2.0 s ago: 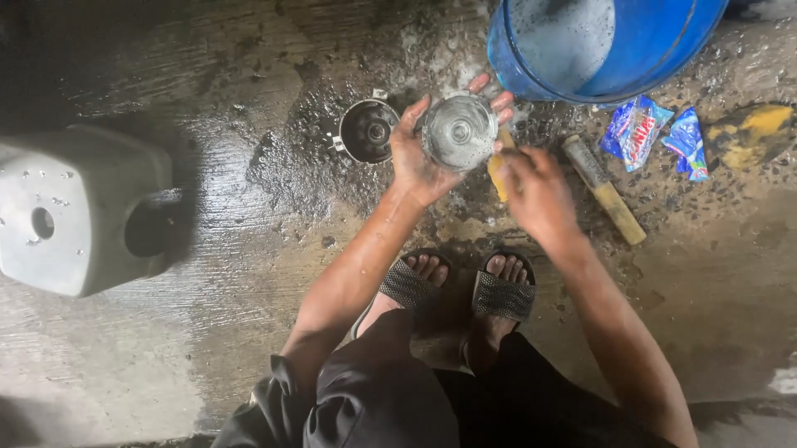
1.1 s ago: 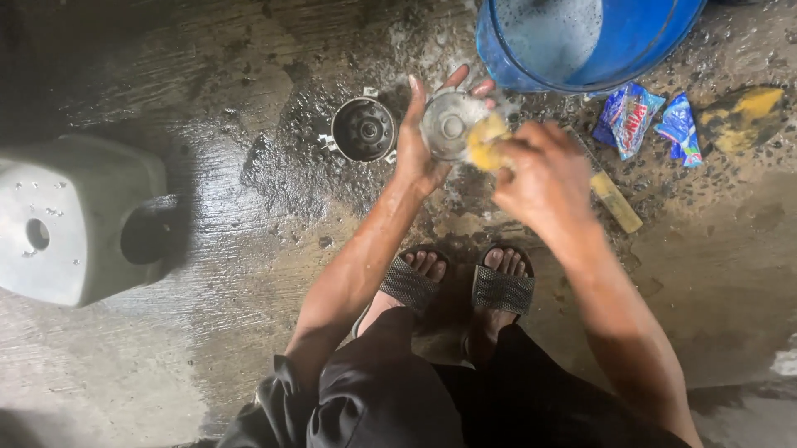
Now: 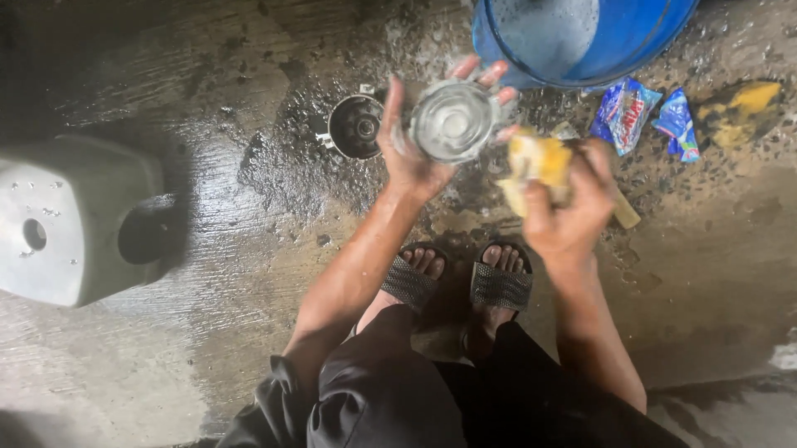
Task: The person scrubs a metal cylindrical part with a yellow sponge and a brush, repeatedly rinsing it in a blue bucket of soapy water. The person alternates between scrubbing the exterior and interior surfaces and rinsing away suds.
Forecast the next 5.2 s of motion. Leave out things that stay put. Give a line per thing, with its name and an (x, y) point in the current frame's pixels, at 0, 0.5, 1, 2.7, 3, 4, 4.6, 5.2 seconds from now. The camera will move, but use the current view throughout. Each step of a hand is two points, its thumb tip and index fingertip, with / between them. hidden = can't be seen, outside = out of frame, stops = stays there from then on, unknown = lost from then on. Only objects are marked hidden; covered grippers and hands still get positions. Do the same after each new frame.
round metal cover plate: (453, 122) (459, 119) (485, 117) hidden outside outside outside outside
yellow sponge: (537, 169) (528, 162) (500, 140) (569, 207) stops
left hand: (392, 80)/(479, 65) (387, 79)/(477, 50) (468, 120)/(488, 46) (549, 152)/(551, 165) (629, 191)/(623, 208) (577, 160)/(572, 164) (545, 166)/(543, 177) (432, 193)/(428, 179)
right hand: (521, 180)/(532, 168) (523, 173)/(531, 158) (501, 161)/(518, 145) unknown

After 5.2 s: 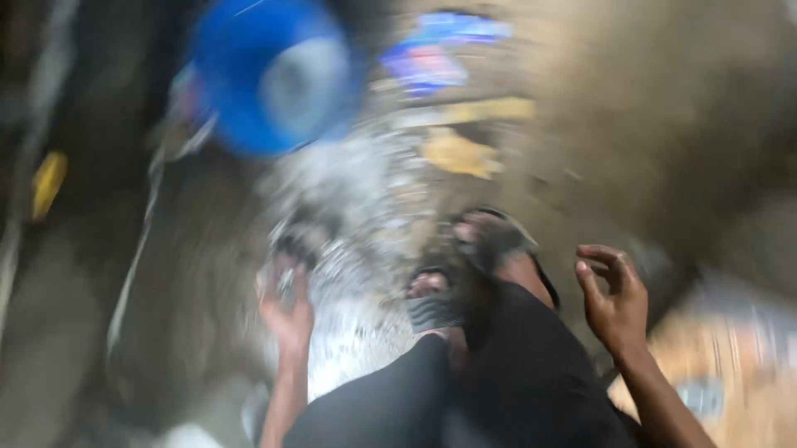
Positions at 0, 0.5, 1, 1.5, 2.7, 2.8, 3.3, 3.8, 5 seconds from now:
metal cylindrical housing: (299, 246) (299, 246) (274, 258) (316, 242) (293, 248) (293, 248) (293, 248) (300, 243) (287, 197)
yellow sponge: (461, 153) (461, 153) (461, 153) (461, 153) hidden hidden (306, 101) (384, 132) (315, 150)
blue plastic bucket: (276, 72) (276, 72) (276, 72) (276, 72) (307, 78) (284, 76) (211, 100) stops
left hand: (300, 270)/(289, 265) (307, 250)/(239, 243) (308, 260)/(251, 240) (351, 246)/(293, 216) (314, 154)/(241, 142) (291, 149)/(217, 144) (236, 193)/(199, 187) (347, 251)/(310, 210) (253, 194)/(276, 176)
right hand: (580, 271)/(578, 263) (378, 222)/(364, 204) (339, 156)/(346, 164) (422, 124)/(411, 114) (296, 144)/(277, 139) (283, 131)/(262, 127) (305, 83)/(262, 85) (382, 142)/(374, 140) (287, 166)/(268, 155)

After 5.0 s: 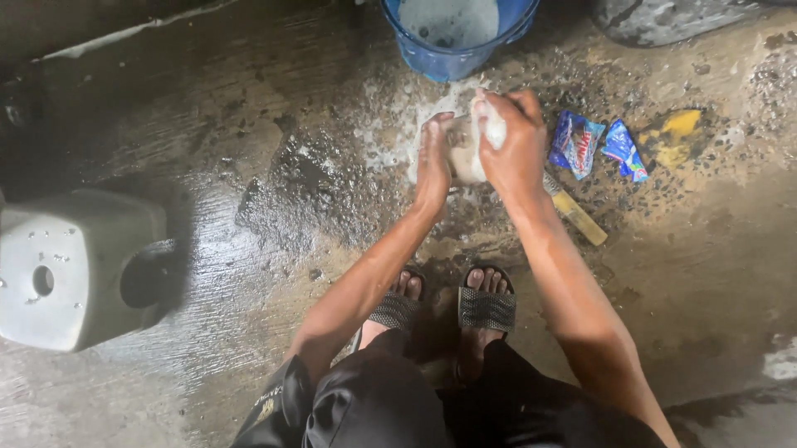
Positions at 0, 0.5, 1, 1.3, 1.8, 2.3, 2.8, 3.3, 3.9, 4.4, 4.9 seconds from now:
metal cylindrical housing: (463, 149) (434, 151) (434, 140) (451, 150) (456, 179) (443, 158) (394, 133) (350, 139) (362, 139) (378, 133) (377, 155)
yellow sponge: (489, 127) (465, 148) (447, 186) (497, 145) (482, 156) (490, 156) outside (419, 66) (369, 152) (436, 116) (410, 118)
left hand: (450, 122)/(450, 116) (430, 133)/(423, 119) (435, 130)/(431, 116) (491, 167)/(470, 116) (472, 216)/(467, 147) (413, 159)/(429, 137) (359, 127)/(393, 111) (323, 127)/(357, 133) (326, 114)/(375, 112) (336, 125)/(396, 105) (326, 154)/(372, 100)
right hand: (478, 124)/(480, 103) (460, 164)/(465, 131) (451, 195)/(447, 168) (500, 148)/(494, 128) (497, 157)/(471, 146) (489, 164)/(473, 139) outside (454, 45)/(452, 44) (394, 127)/(388, 97) (426, 143)/(441, 122) (408, 113)/(393, 95)

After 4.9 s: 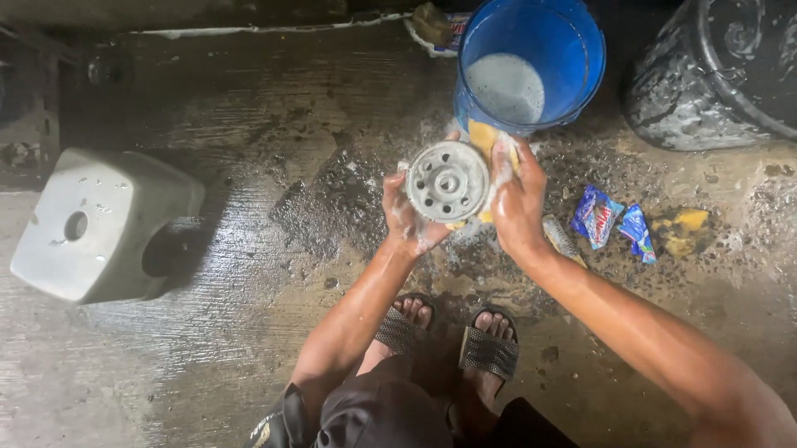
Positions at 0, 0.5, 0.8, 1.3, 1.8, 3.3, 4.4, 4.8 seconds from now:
metal cylindrical housing: (447, 182) (452, 167) (420, 171) (408, 169) (407, 157) (415, 175) (387, 161) (384, 162)
yellow sponge: (491, 157) (485, 148) (452, 167) (482, 148) (506, 132) (482, 169) (536, 102) (514, 155)
left hand: (402, 171)/(449, 137) (480, 211)/(393, 165) (438, 174)/(419, 154) (379, 162)/(401, 157) (390, 159)/(400, 158) (391, 160)/(413, 163) (346, 146)/(398, 133) (354, 144)/(417, 132)
right hand: (496, 151)/(482, 134) (479, 146)/(473, 138) (450, 146)/(442, 145) (507, 88)/(496, 69) (492, 113)/(504, 128) (476, 152)/(467, 147) (528, 83)/(518, 82) (501, 136)/(503, 141)

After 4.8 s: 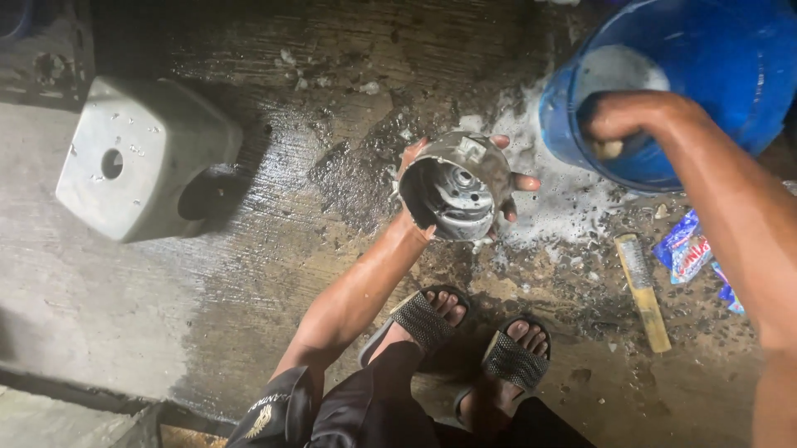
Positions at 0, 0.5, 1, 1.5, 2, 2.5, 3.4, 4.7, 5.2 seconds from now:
metal cylindrical housing: (455, 188) (485, 182) (499, 192) (494, 188) (494, 204) (547, 222) (558, 231) stops
yellow sponge: (606, 146) (536, 199) (515, 232) (538, 140) (564, 191) (640, 119) stops
wooden-handled wire brush: (643, 294) (643, 294) (643, 294) (643, 294) (643, 294) (643, 294) (711, 290) (702, 241) (691, 244)
blue plastic bucket: (669, 92) (669, 92) (669, 92) (669, 92) (669, 92) (669, 92) (669, 92) (720, 195) (707, 184)
left hand: (419, 148)/(504, 148) (446, 155)/(489, 148) (480, 185)/(495, 137) (470, 148)/(510, 168) (498, 189)/(497, 161) (533, 255)/(581, 200) (574, 176)/(527, 110) (645, 259)/(642, 188) (642, 224)/(635, 152)
right hand: (605, 138)/(604, 142) (564, 220)/(527, 187) (520, 238)/(514, 235) (554, 200)/(528, 189) (606, 244)/(573, 219) (674, 318)/(699, 296) (665, 309)/(684, 305) (658, 244)/(655, 221) (674, 257)/(672, 224)

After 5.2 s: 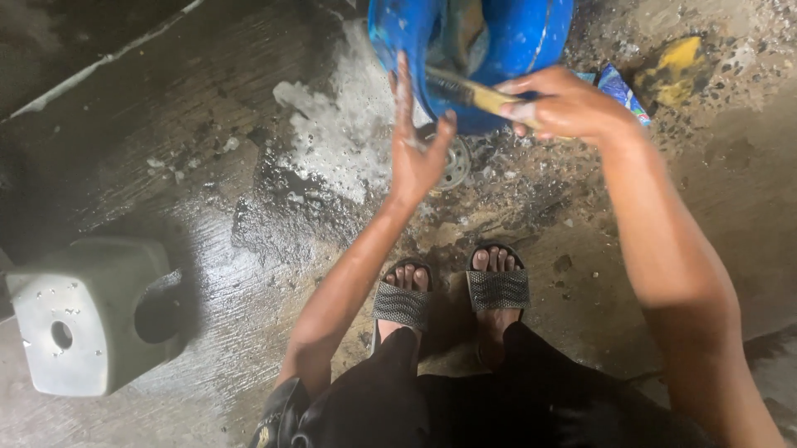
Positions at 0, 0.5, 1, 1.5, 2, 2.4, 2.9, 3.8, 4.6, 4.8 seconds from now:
wooden-handled wire brush: (486, 98) (439, 185) (451, 151) (428, 148) (423, 170) (421, 168) (426, 162) (463, 193) (443, 180) (429, 177)
blue plastic bucket: (471, 44) (402, 30) stops
left hand: (451, 108)/(393, 58) (393, 144)/(395, 131) (338, 161)/(350, 148) (324, 166)/(334, 155) (365, 167)/(371, 156) (355, 170)/(358, 159) (343, 171)/(346, 160) (341, 167)/(345, 159) (388, 163)/(386, 145) (423, 190)/(386, 140)
right hand: (509, 116)/(499, 91) (468, 209)/(465, 186) (466, 184)/(463, 163) (450, 179)/(442, 158) (454, 183)/(448, 164) (455, 185)/(446, 165) (443, 198)/(436, 180) (478, 211)/(477, 193) (459, 210)/(459, 188) (447, 208)/(446, 185)

